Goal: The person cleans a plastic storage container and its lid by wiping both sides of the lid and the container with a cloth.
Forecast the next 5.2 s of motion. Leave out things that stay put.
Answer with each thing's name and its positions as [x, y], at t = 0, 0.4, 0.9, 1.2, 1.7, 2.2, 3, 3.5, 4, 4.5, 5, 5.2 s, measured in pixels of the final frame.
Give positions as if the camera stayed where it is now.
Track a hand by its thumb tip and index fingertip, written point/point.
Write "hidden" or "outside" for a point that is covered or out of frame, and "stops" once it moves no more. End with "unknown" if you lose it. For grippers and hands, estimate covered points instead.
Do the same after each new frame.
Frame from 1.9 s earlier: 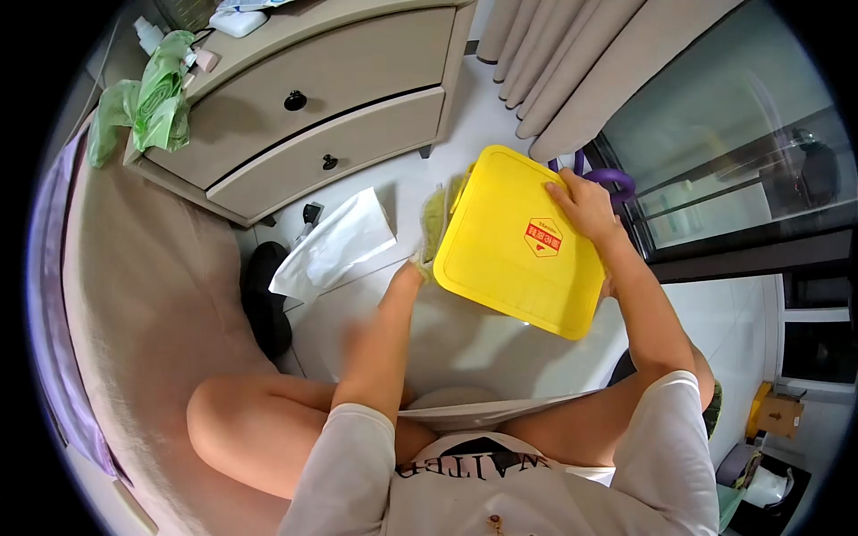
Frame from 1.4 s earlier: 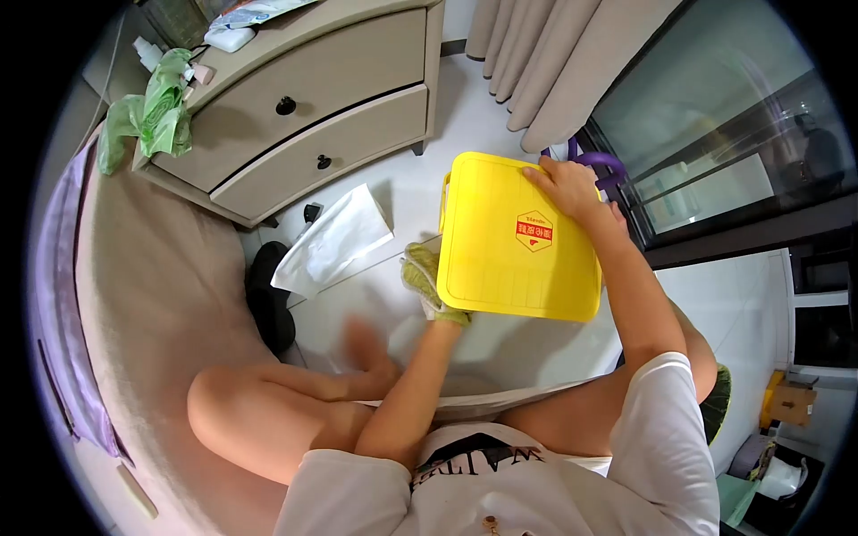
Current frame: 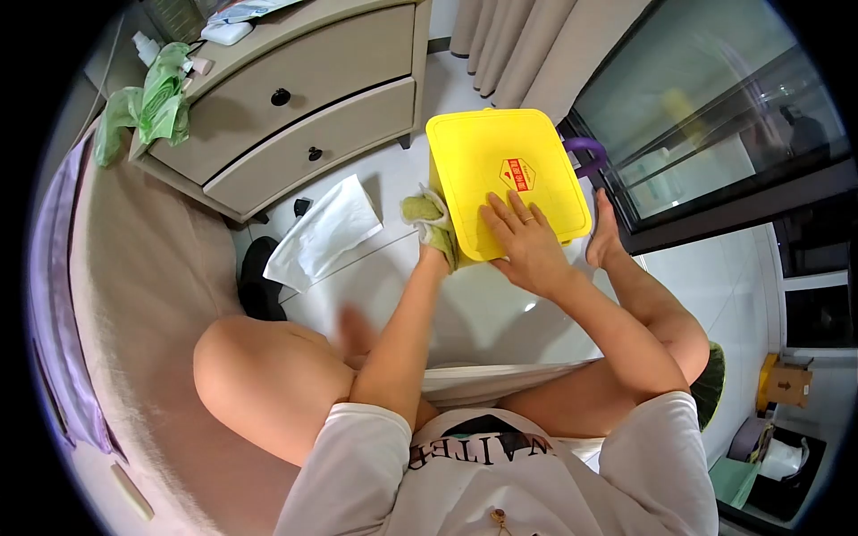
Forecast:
yellow plastic lid: [507, 181] [506, 180] [504, 178] [510, 173] [520, 96] [619, 99] [619, 116] [598, 118] [549, 144] [581, 187] [571, 172] [497, 148]
yellow storage container: [463, 248] [572, 221] stops
green cleaning cloth: [429, 221] [432, 221] [432, 222] [433, 221] [430, 218] [456, 193] [381, 219] [411, 205] [376, 143] [520, 120] [623, 122] [651, 125]
left hand: [431, 195]/[453, 192] [431, 201]/[455, 195] [431, 202]/[451, 196] [430, 207]/[448, 200] [428, 196]/[445, 185] [455, 188]/[439, 184] [362, 202]/[362, 194] [389, 181]/[390, 176] [369, 109]/[374, 94] [409, 154]/[452, 138] [448, 153]/[476, 141] [411, 149]/[432, 136]
right hand: [495, 261]/[488, 209] [500, 257]/[490, 210] [508, 239]/[491, 211] [516, 234]/[496, 199] [568, 151]/[560, 126] [695, 97]/[678, 97] [707, 121]/[685, 123] [691, 120]/[670, 117] [678, 114]/[652, 104] [683, 127]/[652, 108] [585, 141]/[563, 133] [663, 117]/[649, 108]

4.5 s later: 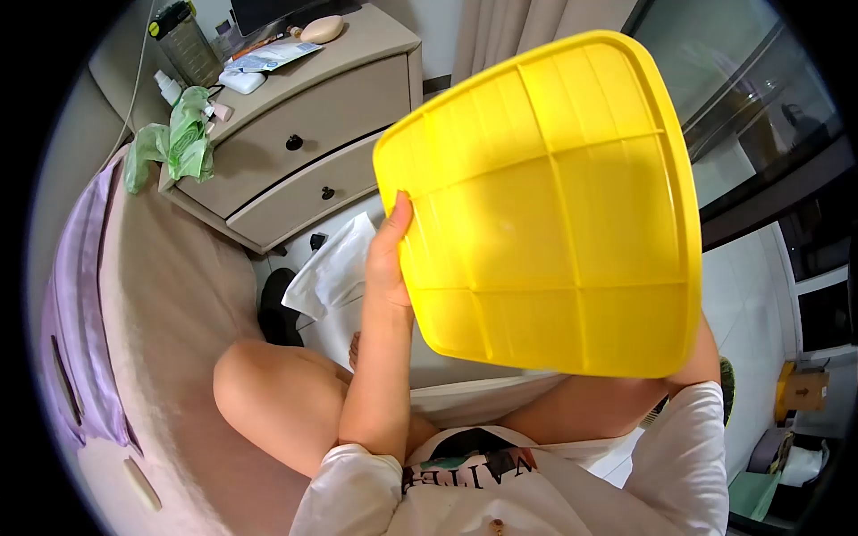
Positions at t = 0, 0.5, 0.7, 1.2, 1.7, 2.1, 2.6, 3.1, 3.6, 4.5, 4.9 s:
yellow plastic lid: [543, 214] [537, 202] [470, 187] [487, 239] [465, 211] [444, 175] [450, 164] [412, 191] [432, 153] [436, 174] [400, 214]
green cleaning cloth: [498, 159] [598, 147] [628, 146] [491, 144] [514, 132] [546, 113] [552, 45] [563, 139] [571, 123] [544, 87] [563, 153]
left hand: [398, 197]/[436, 180] [428, 195]/[456, 182] [397, 194]/[418, 180] [478, 219]/[468, 201] [449, 219]/[436, 202] [415, 194]/[395, 170] [472, 136]/[466, 91] [457, 150]/[454, 108] [436, 75]/outside [462, 54]/[412, 53] [445, 54]/[392, 58]
right hand: [633, 146]/[599, 133] [563, 170]/[544, 165] [638, 137]/[626, 130] [517, 170]/[499, 128] [529, 150]/[510, 125] [550, 104]/[533, 78] [588, 57]/[549, 8] [546, 131]/[529, 108] [553, 110]/[543, 88] [518, 79]/[502, 67] [532, 131]/[520, 104]

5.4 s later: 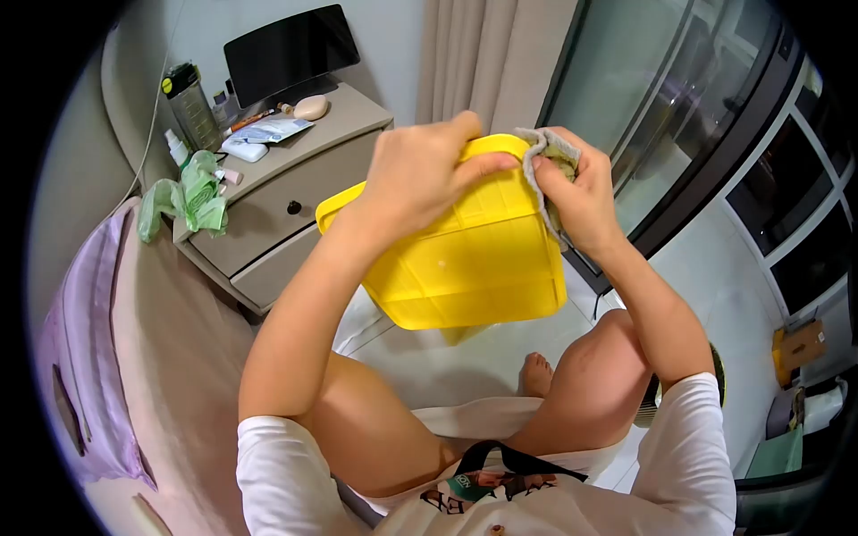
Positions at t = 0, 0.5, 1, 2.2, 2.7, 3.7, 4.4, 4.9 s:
yellow plastic lid: [463, 244] [482, 171] [448, 201] [461, 192] [434, 175] [461, 191] [454, 175] [475, 196]
green cleaning cloth: [551, 172] [601, 151] [519, 174] [523, 149] [517, 187] [557, 154] [533, 181] [538, 150]
left hand: [503, 161]/[463, 140] [389, 118]/[400, 135] [420, 157]/[400, 163] [458, 156]/[425, 157] [425, 129]/[397, 136] [419, 121]/[380, 83] [423, 122]/[414, 129] [479, 164]/[461, 152]
right hand: [534, 157]/[522, 142] [594, 126]/[585, 115] [516, 171]/[507, 157] [511, 141]/[502, 135] [507, 182]/[498, 173] [547, 142]/[537, 134] [527, 179]/[518, 168] [524, 149]/[516, 137]

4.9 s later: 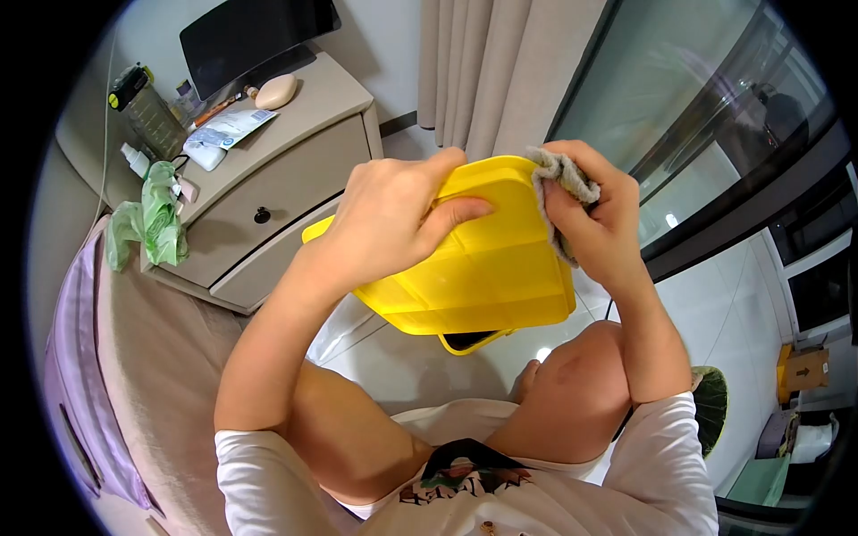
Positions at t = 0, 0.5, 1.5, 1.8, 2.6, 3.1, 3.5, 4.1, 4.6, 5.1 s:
yellow plastic lid: [463, 255] [431, 259] [444, 196] [430, 235] [403, 232] [418, 242] [454, 215] [416, 208] [431, 256] [409, 237]
green cleaning cloth: [564, 190] [556, 217] [582, 196] [534, 231] [527, 221] [543, 192] [598, 174] [565, 219] [532, 198] [531, 207]
left hand: [472, 202]/[447, 180] [470, 215]/[442, 190] [361, 137]/[353, 138] [396, 154]/[387, 160] [414, 173]/[375, 169] [418, 183]/[396, 137] [350, 148]/[358, 159] [320, 137]/[323, 143] [420, 194]/[395, 188] [389, 173]/[366, 166]
right hand: [543, 186]/[533, 164] [536, 213]/[526, 191] [567, 176]/[555, 167] [522, 223]/[513, 206] [508, 209]/[500, 189] [524, 179]/[508, 160] [585, 149]/[573, 131] [564, 181]/[549, 166] [509, 194]/[499, 175] [506, 202]/[492, 183]

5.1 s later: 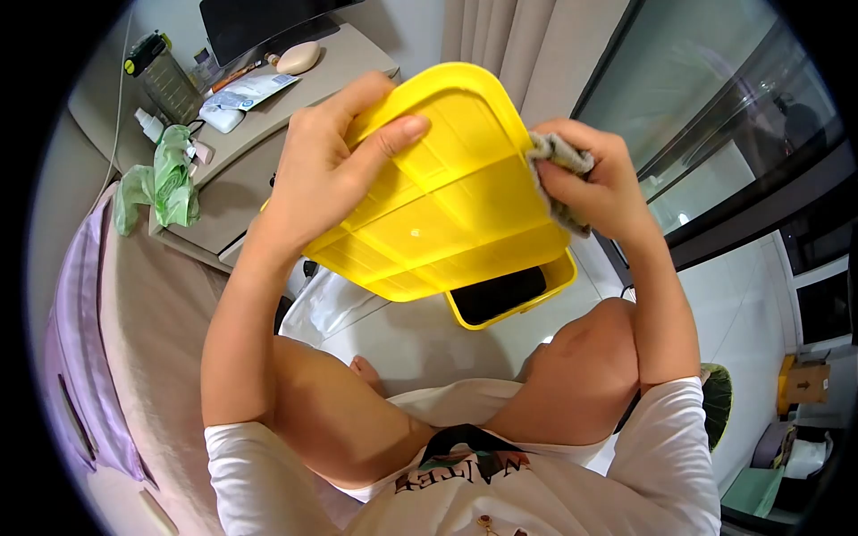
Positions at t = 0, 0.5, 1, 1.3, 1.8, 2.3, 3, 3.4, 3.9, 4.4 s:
yellow plastic lid: [436, 194] [430, 237] [444, 222] [452, 183] [468, 206] [496, 218] [475, 238] [452, 211] [443, 185] [474, 227]
green cleaning cloth: [560, 174] [561, 185] [552, 198] [595, 189] [585, 206] [604, 163] [593, 193] [579, 180] [593, 185] [586, 173]
left hand: [421, 125]/[396, 120] [467, 182]/[437, 164] [461, 178]/[440, 110] [360, 101]/[317, 67] [418, 147]/[416, 142] [471, 178]/[449, 167] [471, 214]/[455, 180] [448, 161]/[429, 84] [416, 120]/[403, 104] [478, 184]/[459, 154]
right hand: [535, 167]/[523, 147] [538, 178]/[528, 155] [542, 190]/[528, 168] [584, 166]/[570, 155] [573, 200]/[559, 183] [585, 152]/[571, 137] [583, 204]/[563, 177] [563, 192]/[544, 166] [579, 185]/[562, 164] [562, 165]/[549, 143]

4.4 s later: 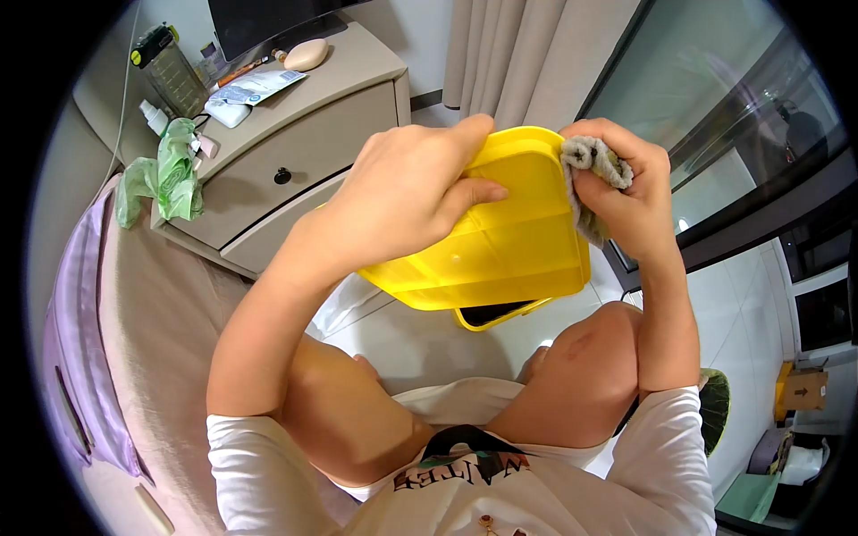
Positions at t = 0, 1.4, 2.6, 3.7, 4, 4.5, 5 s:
yellow plastic lid: [483, 228] [479, 146] [480, 163] [461, 193] [485, 203] [497, 205] [489, 213]
green cleaning cloth: [594, 177] [615, 185] [610, 206] [485, 176] [483, 167] [442, 177] [482, 134]
left hand: [487, 186]/[469, 155] [494, 213]/[503, 231] [431, 203]/[443, 178] [408, 250]/[439, 204] [406, 255]/[444, 203] [406, 259]/[435, 214] [484, 247]/[427, 212]
right hand: [570, 168]/[559, 147] [631, 148]/[609, 145] [626, 163]/[620, 156] [476, 235]/[478, 158] [463, 222]/[457, 152] [425, 239]/[402, 183] [498, 164]/[491, 120]

